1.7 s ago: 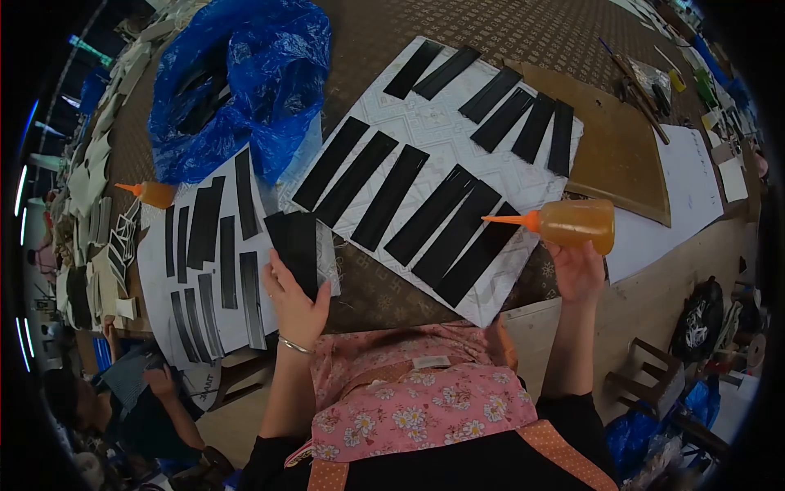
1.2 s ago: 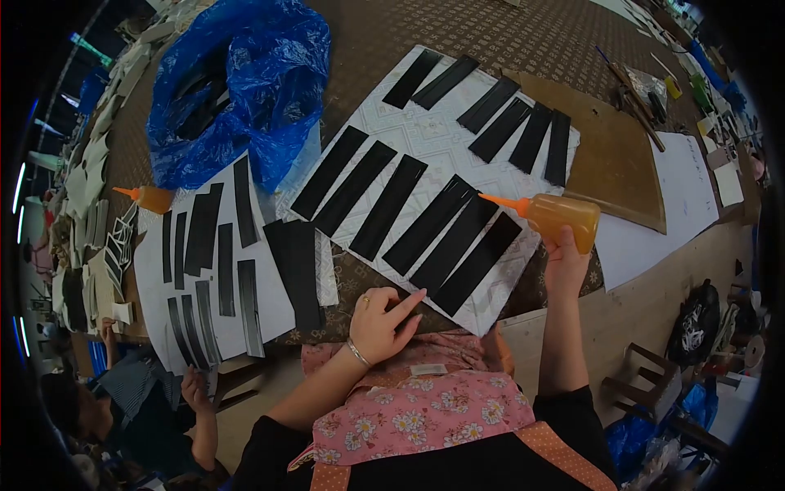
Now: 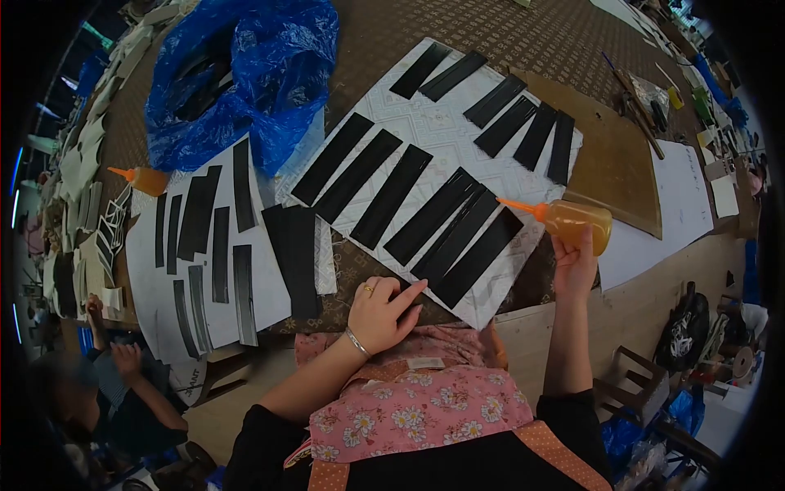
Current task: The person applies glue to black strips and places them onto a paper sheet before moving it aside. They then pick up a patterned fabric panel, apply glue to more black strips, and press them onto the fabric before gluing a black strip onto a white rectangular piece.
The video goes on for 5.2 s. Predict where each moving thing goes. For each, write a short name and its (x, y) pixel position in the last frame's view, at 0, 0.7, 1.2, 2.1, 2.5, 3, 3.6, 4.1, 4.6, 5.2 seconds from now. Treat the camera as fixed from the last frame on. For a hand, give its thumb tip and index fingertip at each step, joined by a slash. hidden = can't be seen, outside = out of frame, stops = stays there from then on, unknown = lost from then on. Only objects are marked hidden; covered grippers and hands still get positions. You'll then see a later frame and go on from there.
glue bottle with orange nozzle: (574, 225) (574, 251) (560, 258) (554, 283) (602, 262) (598, 246) (601, 255) stops
white patterned sheet with black strips: (439, 176) (439, 176) (439, 176) (439, 176) (439, 176) (439, 176) (438, 172) (478, 125) (474, 102) (473, 102)
left hand: (414, 307)/(423, 285) (418, 313)/(426, 293) (427, 321)/(447, 303) (427, 320)/(448, 303) (420, 323)/(438, 308) (327, 320)/(329, 306) (303, 336)/(304, 327) (231, 333)/(226, 323) (188, 357)/(174, 339) outside
right hand: (591, 230)/(582, 216) (591, 259)/(581, 242) (577, 265)/(572, 248) (575, 289)/(566, 269) (615, 264)/(595, 243) (595, 255)/(573, 238) (532, 266)/(531, 266) (573, 197)/(573, 197) (555, 156)/(554, 156) (572, 175)/(570, 169)

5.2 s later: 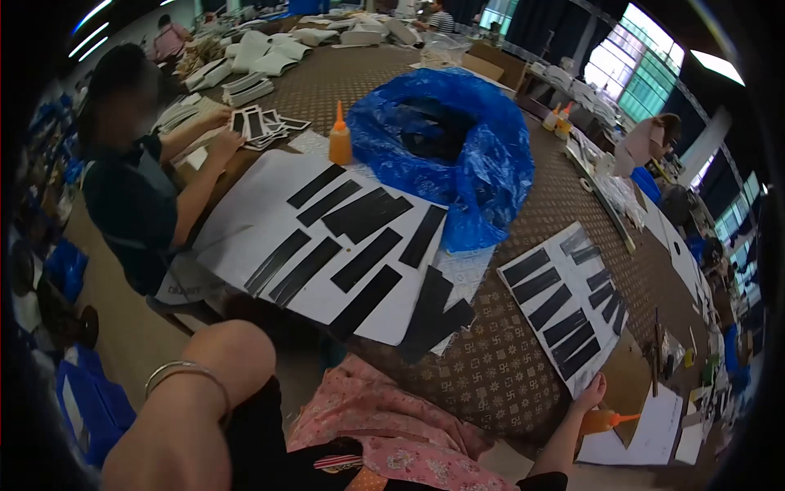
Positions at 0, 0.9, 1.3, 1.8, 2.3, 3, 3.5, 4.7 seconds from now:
bunch of black strips: (433, 317) (433, 317) (442, 307) (471, 248) (481, 243) stops
stack of white rectangular pieces: hidden hidden hidden hidden hidden (156, 86) (156, 86) (233, 175)
left hand: outside (274, 306)/(274, 291) (433, 344)/(441, 303) (472, 282)/(462, 227) (405, 272)/(404, 230) (284, 269)/(268, 237) (250, 187)/(252, 187) (238, 180)/(256, 172)
right hand: (600, 375)/(600, 372) (600, 378)/(600, 373) (598, 379)/(598, 375) (596, 380)/(597, 376) (598, 379)/(598, 376) (596, 379)/(596, 376) (603, 382)/(602, 380) (540, 366)/(552, 356)

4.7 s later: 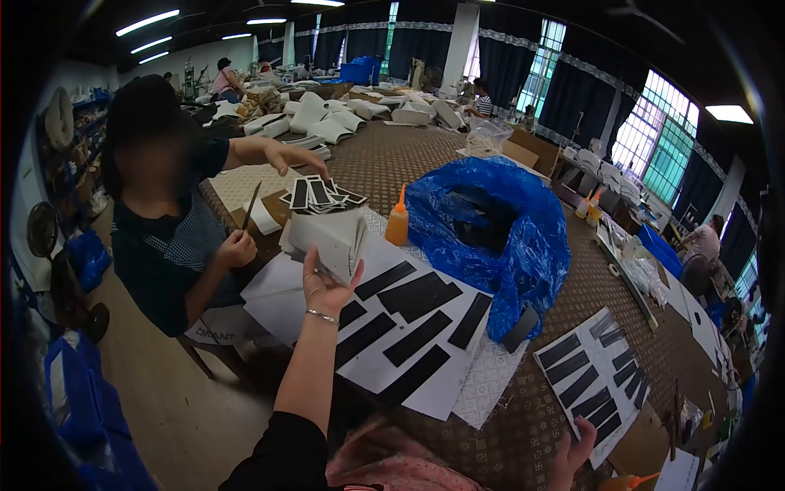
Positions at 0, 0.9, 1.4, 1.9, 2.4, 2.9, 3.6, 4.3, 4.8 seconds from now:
stack of white rectangular pieces: (326, 243) (529, 419) (663, 422) (649, 427) (644, 421) (649, 414) (642, 419) stops
white rectangular piece: hidden hidden hidden hidden hidden hidden (655, 428) (666, 398) (498, 451)
left hand: (316, 245)/(331, 241) (489, 460)/(498, 423) (494, 465)/(503, 454) (496, 452)/(503, 446) (491, 456)/(497, 452) (492, 455)/(499, 452) unknown
right hand: (571, 436)/(582, 426) (489, 464)/(511, 433) (645, 431)/(648, 429) (645, 436)/(658, 442) (652, 432)/(660, 423) (627, 428)/(637, 431) (642, 445)/(647, 445) (651, 409)/(661, 401) (485, 457)/(507, 427)

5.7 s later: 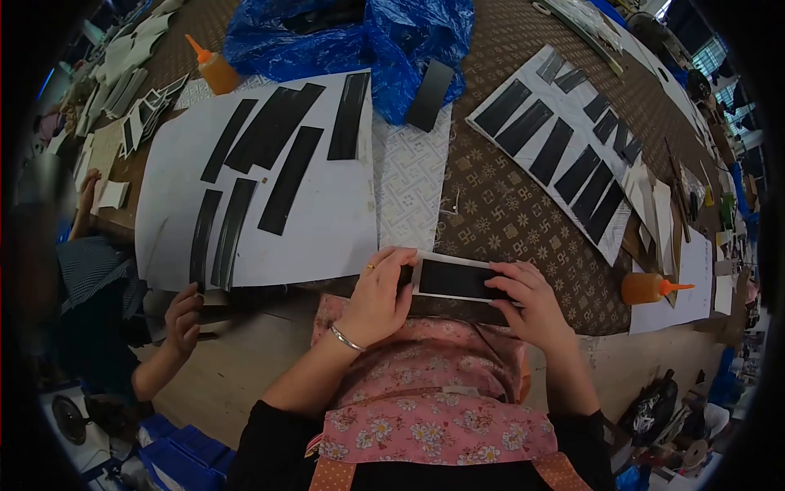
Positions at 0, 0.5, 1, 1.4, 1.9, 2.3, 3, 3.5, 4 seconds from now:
white rectangular piece: (459, 279) (459, 279) (468, 280) (470, 280) (471, 282) (464, 280) (493, 220) stops
black strip: (454, 280) (456, 278) (471, 280) (475, 282) (473, 282) (466, 280) (494, 220) stops
small stack of white rectangular pieces: hidden hidden hidden hidden hidden hidden (665, 198) (680, 193) (490, 283)
left hand: (407, 286)/(414, 255) (415, 284)/(417, 256) (421, 284)/(432, 269) (423, 284)/(435, 269) (442, 290)/(462, 274) (424, 282)/(436, 270) (374, 269)/(378, 258) (371, 265)/(375, 255) (286, 224)/(249, 196)
right hand: (502, 302)/(495, 284) (499, 300)/(493, 283) (512, 298)/(520, 269) (537, 298)/(552, 273) (521, 298)/(521, 281) (515, 307)/(518, 282) (656, 212)/(671, 200) (673, 209)/(677, 207) (495, 300)/(493, 258)

